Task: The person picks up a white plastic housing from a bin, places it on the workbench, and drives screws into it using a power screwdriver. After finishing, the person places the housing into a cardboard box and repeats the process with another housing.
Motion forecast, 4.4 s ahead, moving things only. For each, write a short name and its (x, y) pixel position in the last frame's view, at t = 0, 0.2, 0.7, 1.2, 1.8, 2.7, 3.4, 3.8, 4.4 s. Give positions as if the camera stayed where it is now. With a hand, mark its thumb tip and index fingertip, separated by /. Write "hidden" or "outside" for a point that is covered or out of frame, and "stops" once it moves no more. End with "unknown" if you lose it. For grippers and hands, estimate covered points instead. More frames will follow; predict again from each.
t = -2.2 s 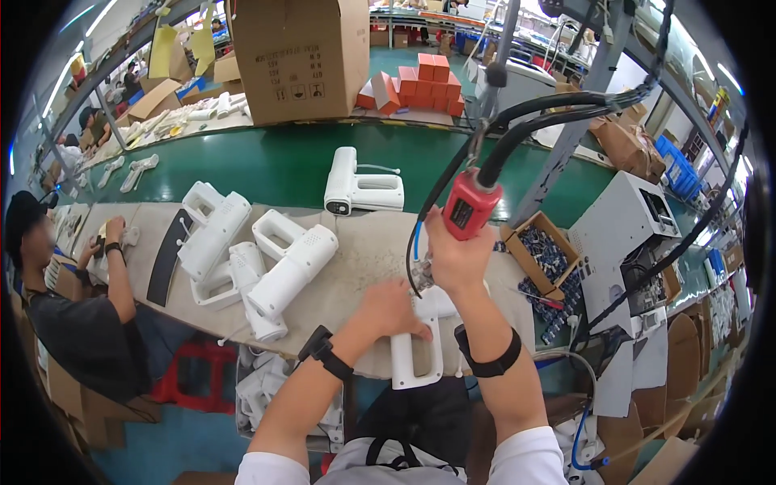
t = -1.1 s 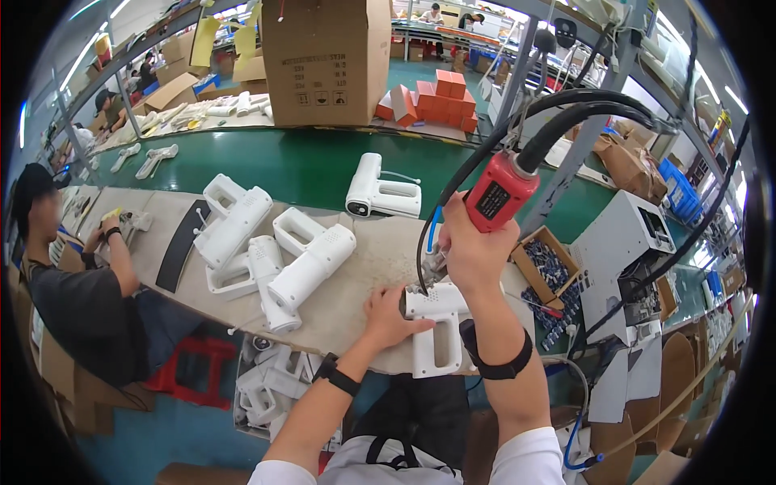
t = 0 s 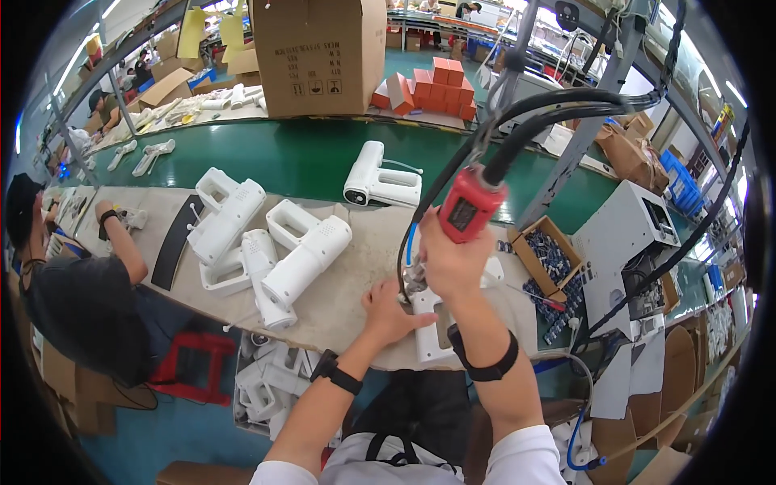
red power screwdriver: (466, 211) (446, 222) (495, 217) (564, 223) (508, 236) (455, 239) (503, 195) stops
white plastic housing: (443, 301) (444, 298) (442, 299) (429, 263) (429, 263) (412, 263) (417, 379) (531, 482) hidden
white plastic housing: (375, 178) (375, 178) (375, 178) (375, 178) (375, 178) (375, 178) (375, 178) (375, 178) (421, 179)
left hand: (434, 320)/(403, 274) (431, 319)/(405, 274) (432, 319)/(396, 273) (424, 293)/(392, 252) (425, 290)/(397, 251) (412, 287)/(398, 251) (361, 403)/(360, 341) (405, 294)/(391, 257) (414, 200)/(417, 189)
right hand: (426, 212)/(426, 218) (410, 221)/(414, 228) (456, 212)/(455, 221) (520, 213)/(519, 218) (482, 232)/(484, 240) (420, 245)/(422, 250) (460, 408)/(466, 381) outside/(557, 483) (489, 423)/(514, 377)

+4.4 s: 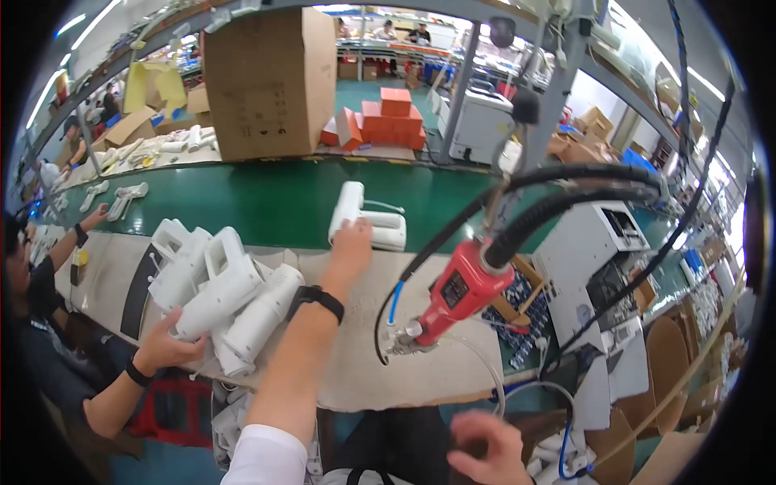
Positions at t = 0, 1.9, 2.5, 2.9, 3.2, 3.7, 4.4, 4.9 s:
red power screwdriver: (461, 289) (543, 259) (508, 265) (476, 262) (524, 276) (496, 273) (408, 244) (466, 252)
white plastic housing: (359, 219) (374, 343) (358, 352) (360, 353) (358, 350) (361, 353) (365, 357) (375, 343)
left hand: (357, 239)/(360, 227) (411, 354)/(410, 334) (416, 360)/(393, 337) (411, 362)/(394, 336) (412, 359)/(394, 333) (360, 375)/(349, 329) (381, 376)/(356, 344) (388, 363)/(361, 325)
right hand: (448, 461)/(467, 416) (485, 243)/(501, 226) (463, 260)/(469, 259) (442, 258)/(447, 265) (474, 277)/(481, 278) (451, 274)/(454, 278) (370, 245)/(374, 258) (412, 257)/(415, 268)

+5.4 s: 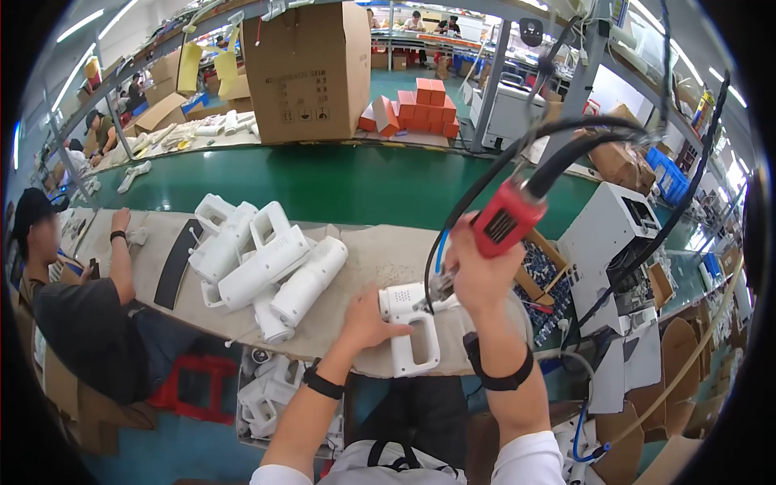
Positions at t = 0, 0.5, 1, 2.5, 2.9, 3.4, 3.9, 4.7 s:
red power screwdriver: (503, 222) (430, 196) (458, 196) (514, 218) (505, 233) (517, 230) (423, 252) (502, 235)
white plastic housing: (416, 313) (424, 316) (425, 309) (411, 277) (407, 271) (405, 269) (390, 274) (416, 374)
left hand: (410, 329)/(381, 295) (416, 331)/(383, 292) (414, 320)/(379, 288) (416, 311)/(379, 269) (408, 305)/(373, 264) (408, 304)/(377, 262) (396, 302)/(379, 262) (352, 410)/(352, 335)
right hand: (455, 220)/(460, 222) (398, 195)/(401, 209) (413, 198)/(415, 205) (457, 213)/(461, 220) (460, 231)/(462, 239) (458, 225)/(462, 232) (389, 254)/(394, 262) (451, 393)/(450, 368)

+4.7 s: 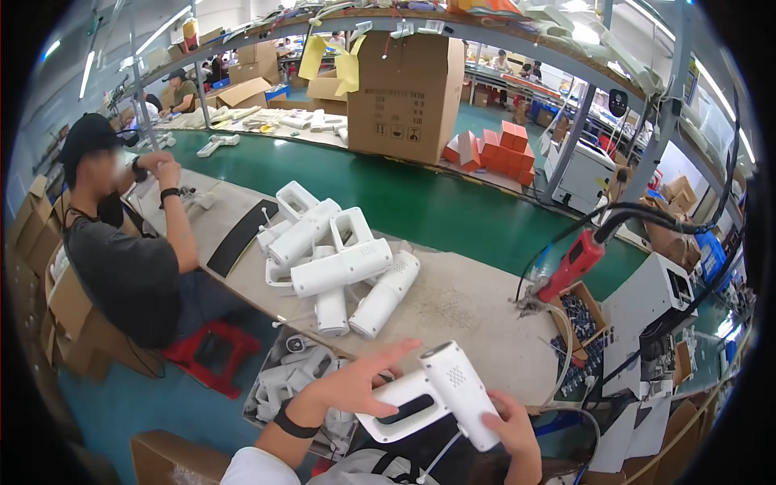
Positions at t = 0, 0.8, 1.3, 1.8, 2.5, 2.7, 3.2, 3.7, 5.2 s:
red power screwdriver: (574, 263) (574, 263) (574, 263) (612, 271) (643, 307) (620, 294) (589, 286) (611, 293) (584, 258)
white plastic housing: (445, 396) outside hidden hidden hidden hidden hidden hidden hidden
white plastic housing: (343, 259) (355, 261) (392, 285) (441, 327) (458, 338) (457, 339) (453, 340) (457, 336) (470, 334)
left hand: (394, 410)/(415, 340) (331, 293)/(335, 261) (350, 329)/(353, 286) (401, 371)/(405, 333) (491, 368)/(491, 337) (499, 365)/(491, 338) (496, 365)/(489, 336) (499, 360)/(491, 329) (474, 353)/(460, 317)
right hand: (481, 416)/(485, 394) outside (526, 321)/(592, 291) (582, 263)/(590, 256) (606, 294)/(605, 297) (584, 284)/(586, 286) (561, 276)/(557, 286) (573, 282)/(572, 291) (544, 251)/(545, 260)

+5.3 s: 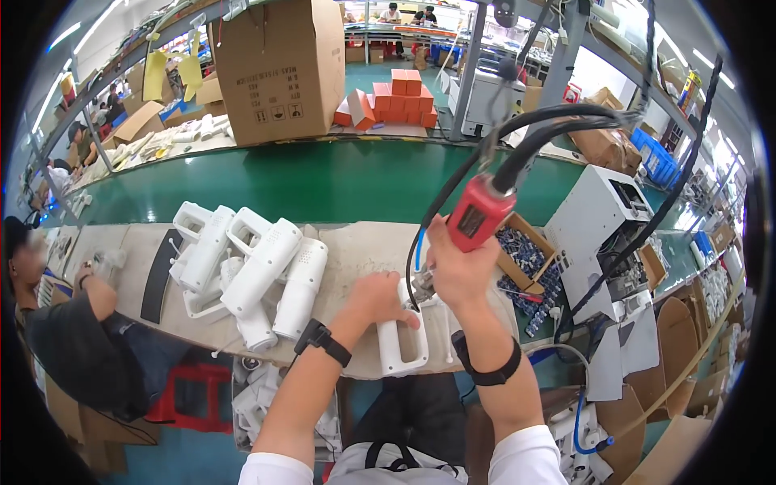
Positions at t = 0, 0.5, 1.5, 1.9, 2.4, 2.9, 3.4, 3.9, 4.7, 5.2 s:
red power screwdriver: (477, 217) (485, 193) (434, 203) (396, 226) (452, 207) (464, 224) (488, 237) (478, 235) (509, 194) (503, 213)
white plastic housing: (406, 308) (405, 307) (409, 303) (414, 301) (412, 300) (410, 300) (399, 272) (390, 273) (382, 305) (398, 397)
left hand: (414, 327)/(392, 290) (400, 325)/(372, 288) (405, 322)/(366, 283) (407, 327)/(373, 289) unknown
right hand: (431, 220)/(435, 232) (426, 197)/(429, 202) (387, 204)/(395, 215) (367, 227)/(373, 242) (407, 209)/(410, 220) (420, 222)/(426, 228) (444, 234)/(450, 241) (414, 235)/(418, 243) (484, 201)/(491, 188) (454, 414)/(441, 390)

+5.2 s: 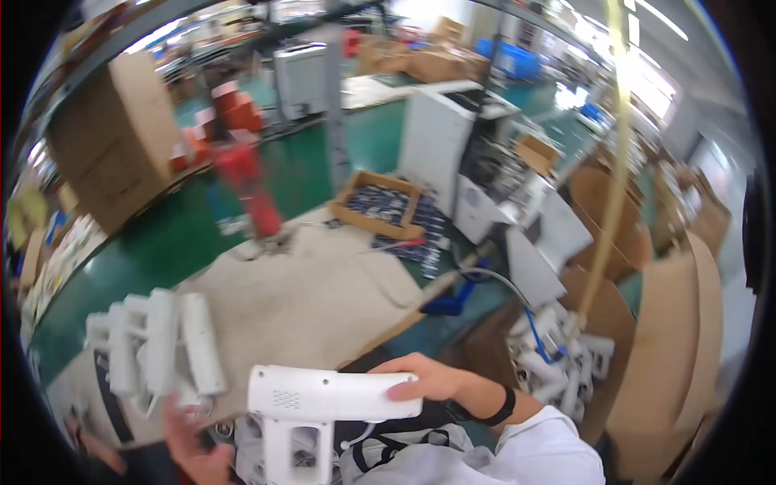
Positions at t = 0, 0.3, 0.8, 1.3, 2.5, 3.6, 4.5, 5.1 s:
red power screwdriver: (247, 188) (247, 188) (247, 188) (255, 207) (356, 173) (341, 193) (239, 199) (250, 197)
white plastic housing: (323, 403) (509, 390) (545, 338) hidden hidden hidden hidden hidden
white plastic housing: (156, 342) (161, 334) (156, 339) (187, 356) (290, 329) (289, 328) (293, 329) (298, 314)
left hand: (221, 437)/(169, 401) (179, 387)/(148, 362) (172, 402)/(143, 372) (241, 423)/(204, 401) (339, 307)/(319, 296) (336, 306)/(313, 297) (312, 340)/(281, 310) (316, 326)/(284, 299)
right hand: (387, 395)/(366, 376) (557, 383)/(535, 388) (512, 416)/(485, 404) (235, 212)/(248, 184) (321, 186)/(330, 180) (306, 207)/(310, 211) (223, 218)/(231, 223) (236, 217)/(241, 216)

